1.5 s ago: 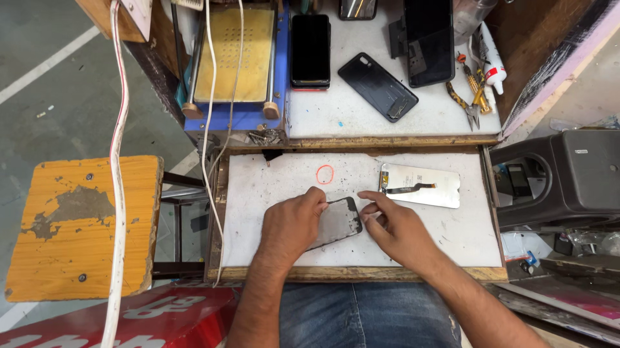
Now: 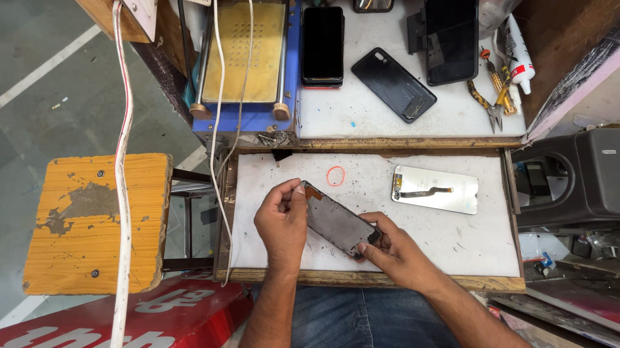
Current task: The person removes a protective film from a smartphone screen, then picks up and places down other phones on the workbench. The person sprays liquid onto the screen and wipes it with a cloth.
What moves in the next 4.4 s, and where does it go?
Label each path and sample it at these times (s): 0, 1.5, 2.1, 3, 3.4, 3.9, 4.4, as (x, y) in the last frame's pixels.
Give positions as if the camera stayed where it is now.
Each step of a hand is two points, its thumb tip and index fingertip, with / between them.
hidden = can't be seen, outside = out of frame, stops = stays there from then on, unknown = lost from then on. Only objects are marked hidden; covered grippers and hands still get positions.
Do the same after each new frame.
disassembled phone body with grey plate and copper patch: (337, 221) (348, 208) (352, 214) stops
left hand: (301, 189)/(300, 182) (347, 200)/(343, 201) (351, 210)/(342, 212) (353, 208)/(344, 212) (348, 206)/(341, 211) stops
right hand: (360, 248)/(357, 222) (376, 205)/(369, 190) (371, 211)/(365, 202) (373, 216)/(367, 205) (369, 228)/(364, 205) (370, 227)/(366, 219) (369, 230)/(366, 224)

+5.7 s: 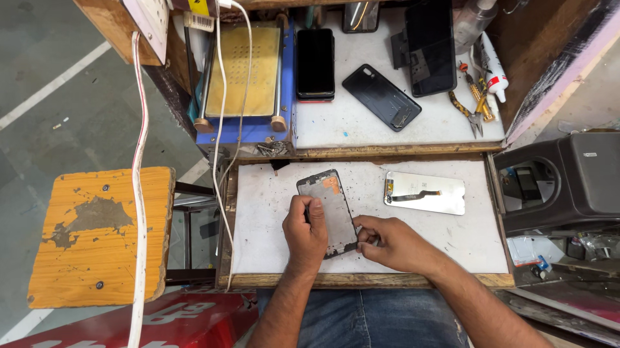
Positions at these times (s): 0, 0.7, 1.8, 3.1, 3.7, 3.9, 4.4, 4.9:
disassembled phone body with grey plate and copper patch: (327, 213) (328, 216) (331, 208) (328, 203) (333, 207) (344, 204) (333, 211) (346, 217)
left hand: (318, 200)/(316, 209) (321, 204)/(319, 212) (327, 199)/(324, 207) (326, 197)/(320, 204) (340, 219)/(328, 219) (354, 215)/(340, 218) (330, 196)/(325, 206) (348, 206)/(339, 211)
right hand: (360, 246)/(352, 229) (357, 241)/(350, 233) (360, 232)/(355, 223) (360, 234)/(353, 215) (355, 231)/(355, 229) (359, 229)/(363, 231) (366, 231)/(361, 215) (369, 224)/(365, 196)

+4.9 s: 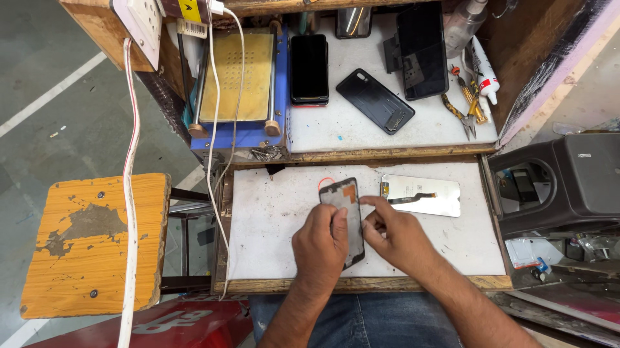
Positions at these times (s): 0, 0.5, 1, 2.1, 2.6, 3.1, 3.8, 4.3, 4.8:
disassembled phone body with grey plate and copper patch: (342, 220) (350, 230) (350, 229) (353, 233) (356, 234) (356, 237) (344, 229) (350, 227) (353, 230)
left hand: (344, 210)/(335, 215) (352, 218)/(343, 223) (353, 218)/(342, 222) (358, 219)/(347, 225) (361, 220)/(349, 226) (356, 218)/(347, 224) (345, 206)/(335, 210) (353, 207)/(342, 211) (356, 212)/(344, 216)
right hand: (365, 228)/(361, 200) (370, 206)/(367, 187) (371, 208)/(366, 189) (374, 211)/(369, 193) (377, 211)/(373, 194) (381, 205)/(372, 197) (369, 216)/(356, 210) (373, 215)/(362, 210) (379, 214)/(366, 214)

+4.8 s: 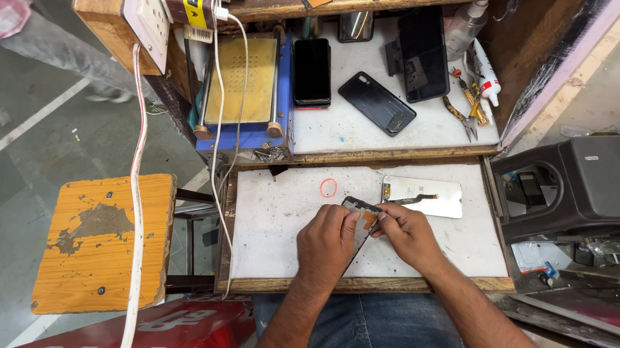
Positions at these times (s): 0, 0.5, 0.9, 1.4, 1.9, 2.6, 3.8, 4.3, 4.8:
disassembled phone body with grey plate and copper patch: (356, 231) (352, 228) (367, 211) (370, 211) (369, 209) (346, 222) (336, 220) stops
left hand: (358, 213)/(346, 217) (354, 210)/(343, 214) (384, 223)/(367, 219) (384, 224)/(370, 222) (383, 221)/(370, 218) (335, 209)/(333, 204) (365, 205)/(363, 200) (372, 209)/(372, 207) (371, 209)/(369, 206)
right hand: (382, 216)/(369, 215) (384, 214)/(374, 205) (384, 203)/(391, 202) (383, 204)/(389, 204) (379, 205)/(387, 204) (360, 212)/(353, 204) (355, 229)/(357, 203) stops

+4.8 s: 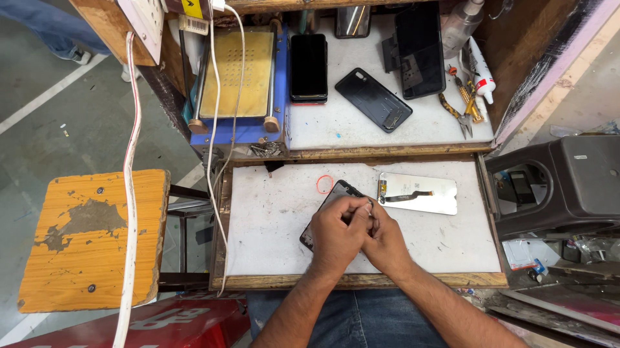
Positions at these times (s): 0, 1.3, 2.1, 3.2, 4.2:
disassembled phone body with grey plate and copper patch: (331, 215) (331, 215) (347, 217) (361, 201) (357, 221)
left hand: (366, 206)/(365, 202) (368, 207)/(368, 204) (348, 214)/(339, 209) (375, 217)/(363, 211) (345, 210)/(338, 207)
right hand: (352, 226)/(353, 202) (352, 224)/(354, 197) (358, 210)/(357, 183) (383, 200)/(394, 200) (392, 206)/(384, 199)

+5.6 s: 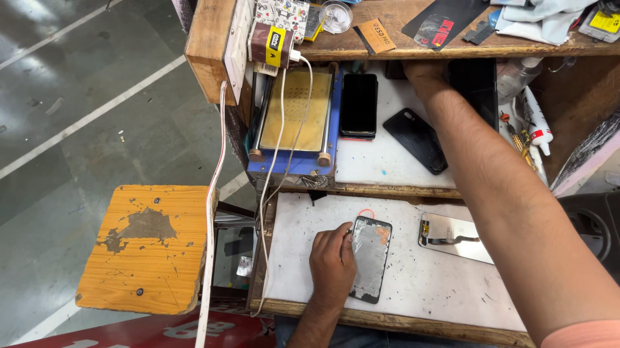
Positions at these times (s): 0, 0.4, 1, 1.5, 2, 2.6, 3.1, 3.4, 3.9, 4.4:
black smartphone with working screen: hidden (427, 98) (600, 266) (599, 268) (598, 268) (597, 267) stops
left hand: (349, 236)/(348, 225) (348, 237)/(347, 234) (369, 227)/(368, 222) (370, 226)/(368, 222) (375, 225)/(374, 224) (380, 225)/(379, 224) stops
right hand: (398, 32)/(410, 12) (426, 79)/(419, 69) outside/(574, 241) outside/(575, 246) outside/(569, 246) outside/(572, 245) outside/(570, 242) stops

